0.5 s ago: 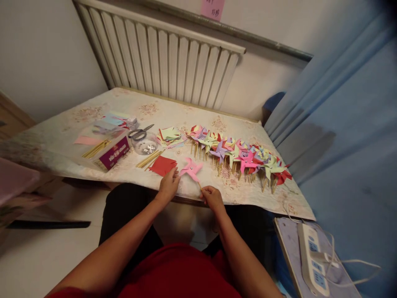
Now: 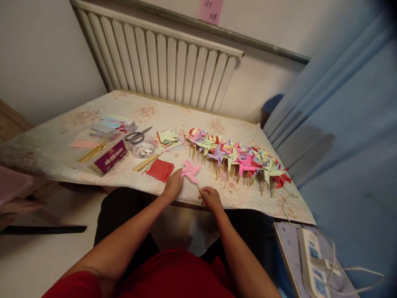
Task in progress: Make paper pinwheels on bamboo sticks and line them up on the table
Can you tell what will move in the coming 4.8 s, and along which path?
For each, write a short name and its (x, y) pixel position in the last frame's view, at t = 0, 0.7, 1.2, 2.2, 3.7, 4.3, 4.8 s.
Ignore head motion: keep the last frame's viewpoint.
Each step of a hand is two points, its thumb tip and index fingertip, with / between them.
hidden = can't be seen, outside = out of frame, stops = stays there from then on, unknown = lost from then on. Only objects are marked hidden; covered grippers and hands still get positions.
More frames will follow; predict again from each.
pink paper pinwheel on a bamboo stick: (190, 171) (191, 172) (188, 173) (194, 169) (191, 156) (194, 157) (195, 157)
left hand: (182, 176)/(182, 169) (182, 173)/(183, 168) (179, 163)/(182, 159) (179, 171)/(180, 173) (192, 173)/(191, 176) (193, 175)/(192, 177) (193, 176)/(192, 178)
right hand: (201, 191)/(200, 193) (202, 192)/(201, 193) (201, 193)/(200, 194) (201, 190)/(201, 192) (203, 171)/(203, 175) (203, 165)/(202, 160) (203, 164)/(201, 164)

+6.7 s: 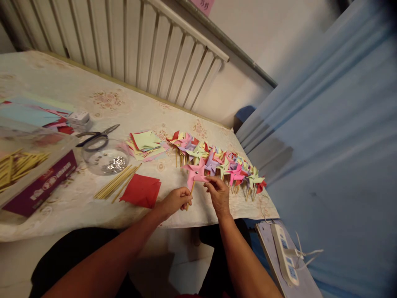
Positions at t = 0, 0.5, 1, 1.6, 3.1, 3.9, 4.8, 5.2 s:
right hand: (206, 183)/(206, 179) (212, 176)/(211, 181) (207, 181)/(208, 182) (200, 185)/(202, 188) (209, 182)/(212, 186) (205, 186)/(207, 190) (204, 186)/(204, 190) (221, 178)/(221, 169)

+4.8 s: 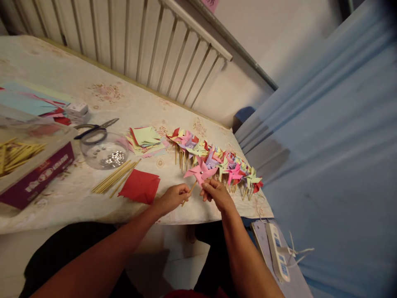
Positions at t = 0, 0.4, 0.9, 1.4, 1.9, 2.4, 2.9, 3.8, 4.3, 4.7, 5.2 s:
right hand: (203, 183)/(203, 188) (220, 176)/(221, 168) (213, 178)/(213, 175) (213, 181)/(213, 176) (213, 181)/(214, 181) (215, 180)/(215, 179) (212, 183)/(212, 185) (212, 185)/(213, 178) (213, 181)/(212, 177) (209, 182)/(210, 183) (213, 183)/(213, 184)

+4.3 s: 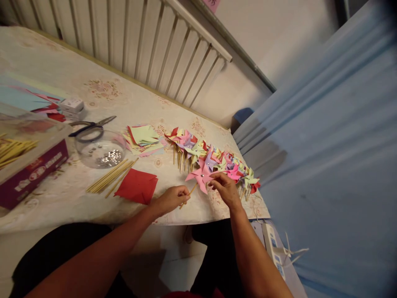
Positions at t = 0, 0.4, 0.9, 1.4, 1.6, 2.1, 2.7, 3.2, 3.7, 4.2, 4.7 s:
pink paper pinwheel on a bamboo stick: (202, 175) (202, 175) (201, 175) (199, 171) (199, 171) (198, 172) (198, 172) (193, 168) (192, 171) stops
left hand: (191, 198)/(187, 199) (191, 198)/(187, 200) (191, 197)/(187, 199) (190, 194)/(187, 197) (189, 194)/(186, 197) (188, 196)/(186, 197) (188, 196)/(186, 198) (187, 192)/(183, 194) stops
right hand: (211, 181)/(210, 178) (208, 182)/(208, 184) (211, 184)/(212, 184) (206, 189)/(208, 190) (197, 189)/(196, 193) (192, 186)/(192, 192) (190, 187)/(191, 193) (184, 196)/(185, 196) (180, 199)/(182, 197) (180, 199)/(181, 199) (180, 201)/(181, 200)

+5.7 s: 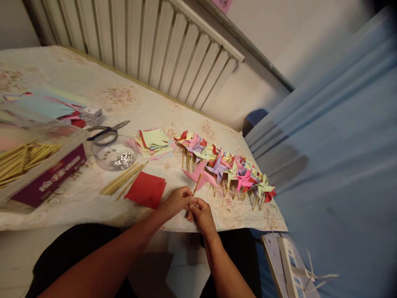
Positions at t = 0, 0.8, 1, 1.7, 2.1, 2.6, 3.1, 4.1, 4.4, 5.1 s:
left hand: (193, 199)/(190, 199) (193, 200)/(191, 198) (193, 199)/(190, 198) (193, 198)/(191, 199) (189, 188)/(187, 183) (181, 174)/(182, 168) (179, 174)/(184, 175) (180, 174)/(184, 175) (180, 175)/(181, 178) (179, 172)/(179, 180)

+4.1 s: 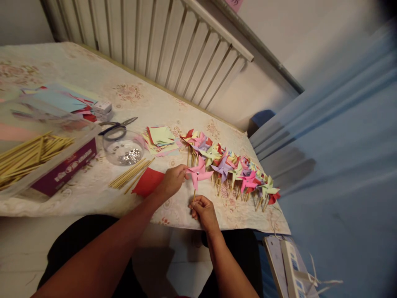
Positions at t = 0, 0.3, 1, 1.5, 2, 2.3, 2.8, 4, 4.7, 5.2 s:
left hand: (186, 171)/(190, 173) (186, 172)/(186, 176) (185, 169)/(184, 177) (186, 168)/(185, 178) (186, 170)/(184, 177) (186, 170)/(185, 177) (183, 166)/(184, 166) (188, 181)/(187, 184) (186, 176)/(187, 167) (186, 175)/(190, 166)

